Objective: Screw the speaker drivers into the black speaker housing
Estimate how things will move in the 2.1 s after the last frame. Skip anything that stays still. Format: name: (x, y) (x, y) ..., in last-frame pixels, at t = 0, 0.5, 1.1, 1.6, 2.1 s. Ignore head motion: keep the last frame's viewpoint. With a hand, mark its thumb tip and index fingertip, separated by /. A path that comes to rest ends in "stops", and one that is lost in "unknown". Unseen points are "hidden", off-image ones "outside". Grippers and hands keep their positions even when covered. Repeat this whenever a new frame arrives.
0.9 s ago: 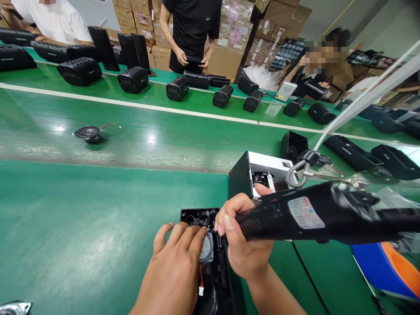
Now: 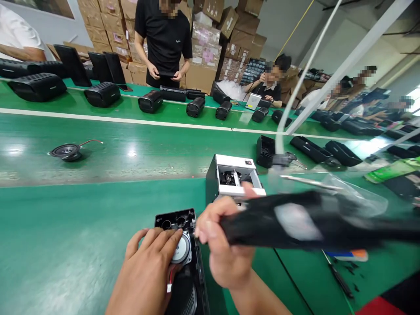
black electric screwdriver: (292, 222) (318, 221) (256, 263) (257, 270) (258, 268)
left hand: (165, 255)/(184, 232) (169, 258)/(186, 233) (171, 264)/(191, 233) (180, 264)/(197, 269) (184, 266)/(201, 266)
right hand: (212, 219)/(236, 197) (252, 205)/(290, 185) (221, 255)/(258, 223) (225, 265)/(231, 280) (224, 269)/(228, 282)

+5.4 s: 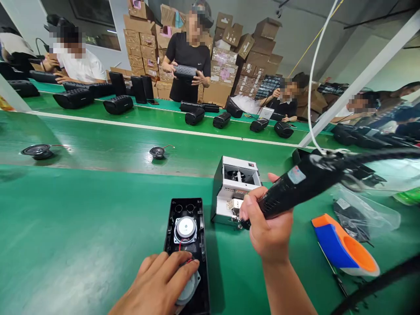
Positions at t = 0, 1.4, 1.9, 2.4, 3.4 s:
black electric screwdriver: (295, 186) (284, 240) (286, 253) (276, 239) (262, 218)
silver speaker driver with red wire: (185, 285) (188, 268) (187, 263) stops
left hand: (164, 293)/(199, 266) (172, 286)/(190, 259) (189, 267)/(204, 265) (184, 284)/(194, 258) (170, 283)/(188, 254)
right hand: (245, 196)/(266, 179) (255, 228)/(284, 200) (275, 247)/(301, 214) unknown

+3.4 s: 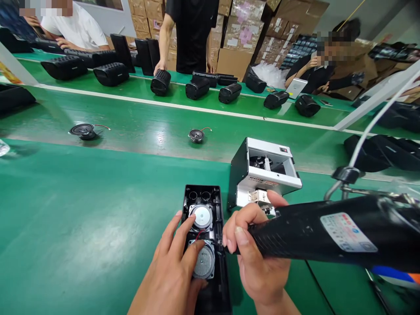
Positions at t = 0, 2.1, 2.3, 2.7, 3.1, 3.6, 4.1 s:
black electric screwdriver: (325, 232) outside outside (419, 263) outside (331, 310) hidden
left hand: (184, 269)/(203, 244) (190, 255)/(204, 239) (189, 255)/(204, 239) (189, 260)/(205, 238) (182, 266)/(205, 238) (186, 268)/(206, 244) (186, 267)/(205, 246)
right hand: (240, 224)/(269, 195) (323, 198)/outside (301, 187)/(367, 169) (309, 223)/(369, 197) (276, 295)/(278, 311) (250, 278)/(295, 251) unknown

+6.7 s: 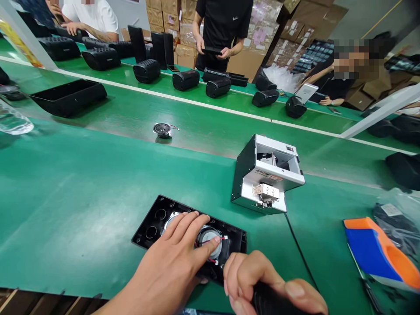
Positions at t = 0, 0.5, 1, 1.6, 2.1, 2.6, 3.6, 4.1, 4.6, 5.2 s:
black electric screwdriver: (270, 303) (308, 289) (344, 276) outside (398, 243) (335, 259) (377, 270) (401, 276) outside (392, 295)
black speaker housing: (190, 240) (196, 241) (189, 244) (207, 236) (212, 243) stops
silver speaker driver with red wire: (175, 226) (171, 236) (167, 248) (203, 255) (208, 256) stops
silver speaker driver with red wire: (210, 244) (208, 249) (202, 238) (205, 217) (208, 215) stops
left hand: (205, 267)/(219, 240) (208, 259)/(220, 225) (181, 218)/(193, 210) (180, 225)/(203, 209) (204, 251)/(221, 221) (205, 255)/(215, 213) (207, 253)/(218, 213) (201, 240)/(205, 210) (203, 241)/(204, 208) (204, 274)/(207, 210)

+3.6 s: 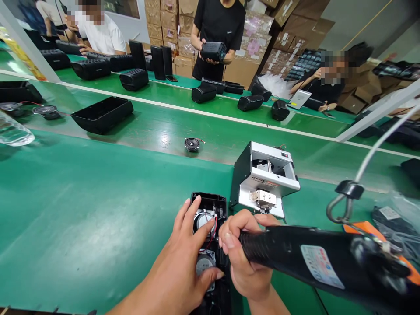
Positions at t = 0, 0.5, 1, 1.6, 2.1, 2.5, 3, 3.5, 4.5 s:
black electric screwdriver: (368, 278) (391, 284) (411, 213) (380, 304) (329, 253) (321, 260) (284, 239) outside outside
left hand: (206, 263)/(217, 221) (200, 249)/(203, 217) (201, 250)/(203, 216) (203, 286)/(205, 217) (206, 290)/(207, 218) (204, 289)/(206, 218) (204, 278)/(205, 217) (197, 239)/(197, 214) (206, 234)/(199, 203)

